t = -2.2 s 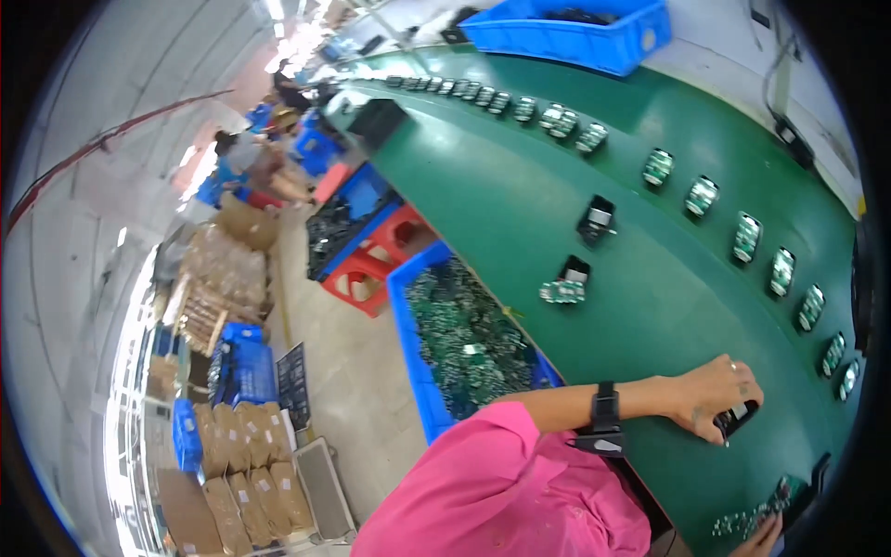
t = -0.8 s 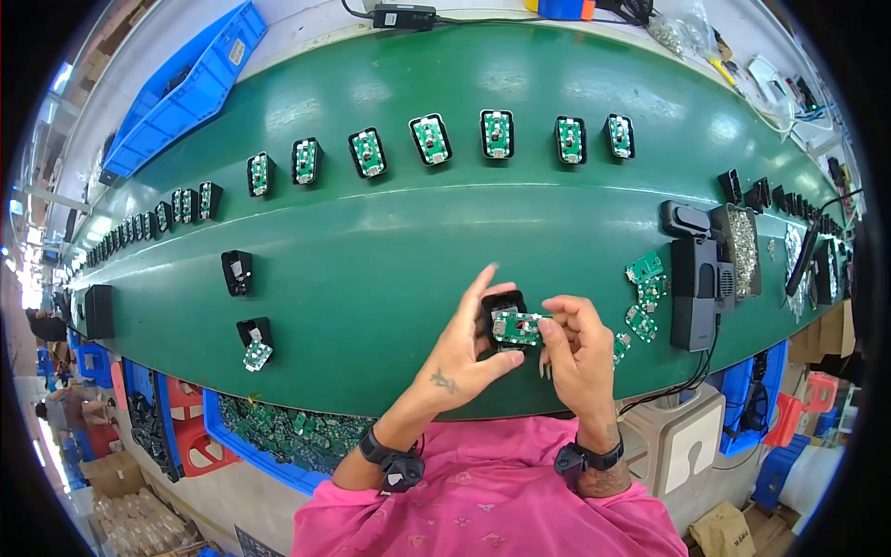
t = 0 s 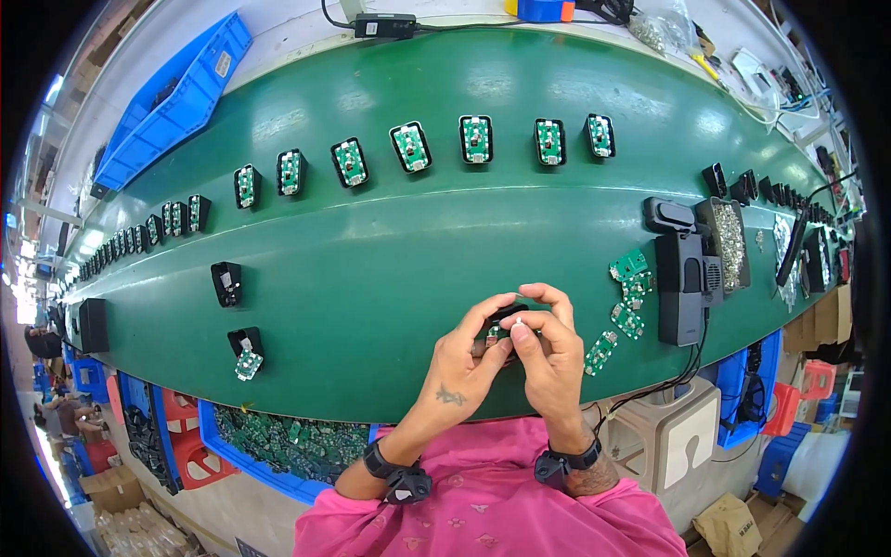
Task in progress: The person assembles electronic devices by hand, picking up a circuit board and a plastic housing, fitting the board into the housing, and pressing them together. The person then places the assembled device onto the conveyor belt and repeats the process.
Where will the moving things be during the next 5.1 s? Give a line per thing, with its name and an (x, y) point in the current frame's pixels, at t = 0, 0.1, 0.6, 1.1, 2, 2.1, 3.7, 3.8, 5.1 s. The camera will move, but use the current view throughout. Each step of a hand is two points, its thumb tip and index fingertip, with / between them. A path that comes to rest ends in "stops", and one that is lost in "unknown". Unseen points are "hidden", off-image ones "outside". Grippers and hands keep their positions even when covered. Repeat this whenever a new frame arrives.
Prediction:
black plastic housing: (507, 317) (503, 316) (490, 304) (490, 306) (497, 300) (501, 294) (503, 319) (502, 317) hidden
green circuit board: (498, 333) (500, 330) (506, 327) (503, 330) (515, 317) (520, 314) (501, 320) (501, 318) hidden
left hand: (507, 340)/(509, 298) (508, 340)/(508, 297) (493, 335)/(495, 287) (492, 339)/(498, 290) (498, 331)/(501, 284) (507, 326)/(504, 278) (492, 322)/(497, 287) (492, 320)/(498, 287) (237, 287)/(227, 250)
right hand: (514, 330)/(506, 322) (520, 325)/(514, 321) (517, 338)/(521, 341) (517, 346)/(525, 348) (521, 330)/(526, 327) (543, 320)/(546, 310) (512, 313)/(526, 315) (512, 310)/(523, 303) (666, 182)/(667, 164)

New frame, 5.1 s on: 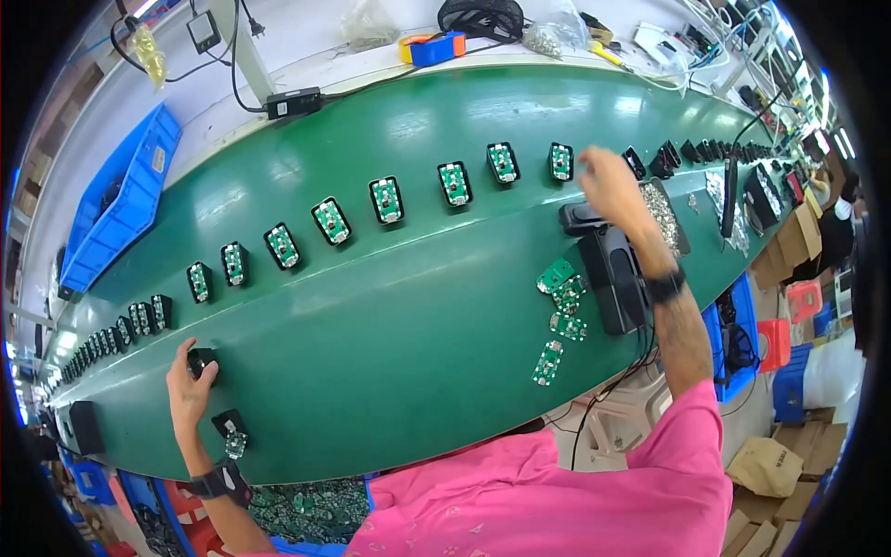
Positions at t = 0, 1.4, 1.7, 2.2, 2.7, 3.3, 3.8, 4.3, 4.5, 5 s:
black plastic housing: (203, 365) (424, 355) (442, 356) (442, 355) (437, 350) (432, 357) (438, 353) (434, 352) (408, 351) (414, 382)
green circuit board: (555, 274) (452, 371) (452, 372) (445, 369) (445, 370) (446, 376) (446, 379) (431, 365) (427, 360) (437, 372)
left hand: (212, 373)/(196, 341) (443, 377)/(448, 361) (459, 391)/(435, 329) (458, 374)/(446, 333) (454, 374)/(429, 336) (450, 380)/(432, 345) (449, 382)/(443, 342) (442, 377)/(446, 341) (444, 364)/(425, 320) (447, 375)/(444, 329)
right hand: (580, 185)/(578, 167) (473, 368)/(467, 358) (476, 363)/(473, 355) (467, 372)/(459, 361) (471, 362)/(468, 352) (466, 387)/(470, 382) (469, 386)/(472, 380) (461, 379)/(464, 374) (480, 352)/(482, 336) (475, 356)/(479, 364)

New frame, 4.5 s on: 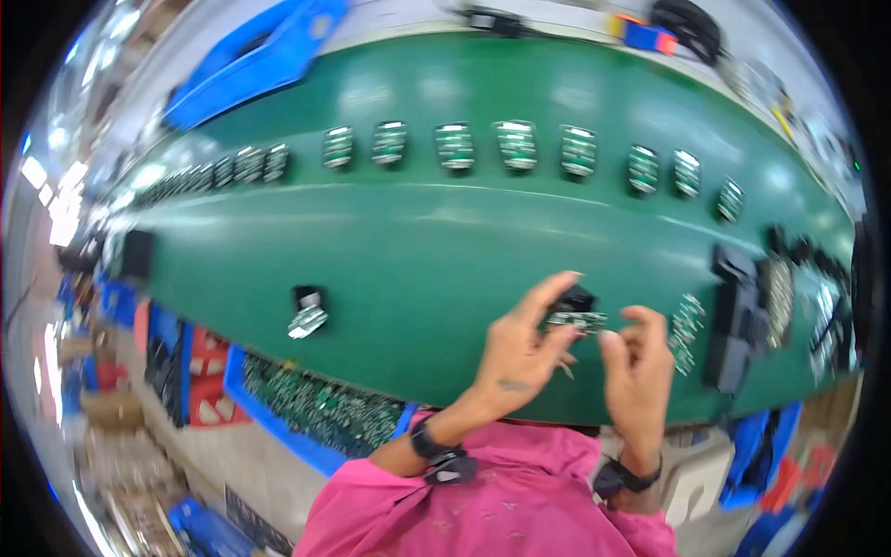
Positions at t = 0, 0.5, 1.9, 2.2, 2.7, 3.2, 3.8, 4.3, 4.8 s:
black plastic housing: (572, 305) (571, 335) (575, 331) (591, 322) (761, 221) stops
green circuit board: (578, 322) (589, 336) (575, 331) (591, 323) (761, 220) stops
black plastic housing: (779, 236) (779, 236) (779, 236) (779, 236) (779, 236) (790, 235) (632, 372) (586, 367) (576, 366)
left hand: (572, 334)/(573, 283) (566, 345)/(588, 300) (562, 323)/(567, 299) (571, 315)/(576, 287) (560, 322)/(557, 286) (547, 323)/(550, 297) (609, 389)/(622, 321) (573, 388)/(579, 375) (569, 371)/(566, 367)
right hand: (606, 337)/(613, 323) (601, 339)/(599, 348) (579, 328)/(584, 293) (591, 320)/(592, 286) (755, 215)/(759, 203) (769, 232)/(772, 221) (607, 369)/(625, 338) (587, 398)/(593, 391) (606, 402)/(660, 364)

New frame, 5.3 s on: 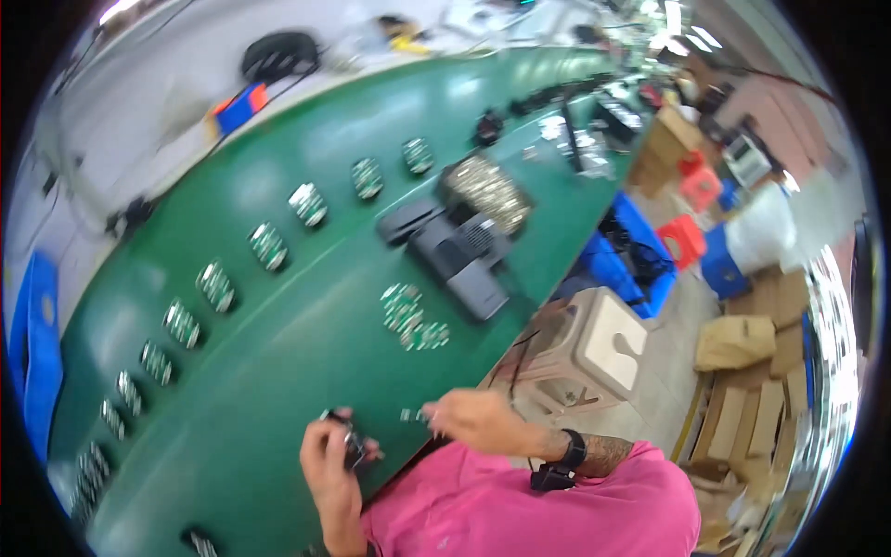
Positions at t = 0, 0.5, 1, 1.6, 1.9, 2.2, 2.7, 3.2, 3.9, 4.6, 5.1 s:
black plastic housing: (344, 440) (378, 448) (371, 449) (349, 421) (364, 423) (360, 419) (333, 405) (343, 410) (348, 409) (346, 409) (319, 401)
green circuit board: (416, 415) (375, 405) (371, 419) (370, 423) (368, 429) (359, 427) (356, 419) (362, 428) (366, 426) (367, 426) (336, 411)
left hand: (338, 427)/(344, 431) (384, 437)/(384, 438) (373, 427)/(372, 419) (372, 439)/(347, 391) (377, 430)/(361, 393) (375, 428)/(361, 394) (349, 427)/(324, 387) (359, 435)/(341, 388) (362, 435)/(342, 391) (362, 435)/(338, 395) (335, 419)/(309, 385)
right hand: (438, 428)/(432, 412) (399, 398)/(386, 398) (400, 424)/(372, 405) (403, 425)/(371, 405) (386, 426)/(364, 415) (371, 430)/(361, 426) (377, 423)/(379, 420) (386, 430)/(388, 427) (385, 431)/(391, 429) (379, 429)/(386, 429) (358, 406)/(369, 403)

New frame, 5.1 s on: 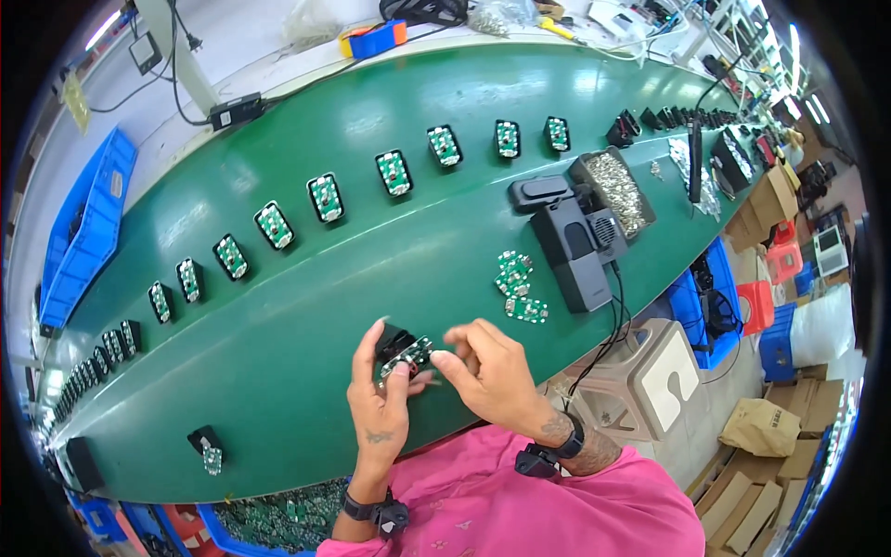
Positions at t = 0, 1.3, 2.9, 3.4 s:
black plastic housing: (395, 345) (401, 351) (600, 134) (589, 131)
green circuit board: (408, 359) (406, 356) (600, 133) (589, 129)
left hand: (407, 367)/(391, 327) (408, 372)/(399, 325) (377, 389)/(372, 378) (385, 386)/(373, 372)
right hand: (437, 360)/(447, 360) (430, 362)/(444, 365) (606, 128)/(609, 115) (612, 113)/(615, 101)

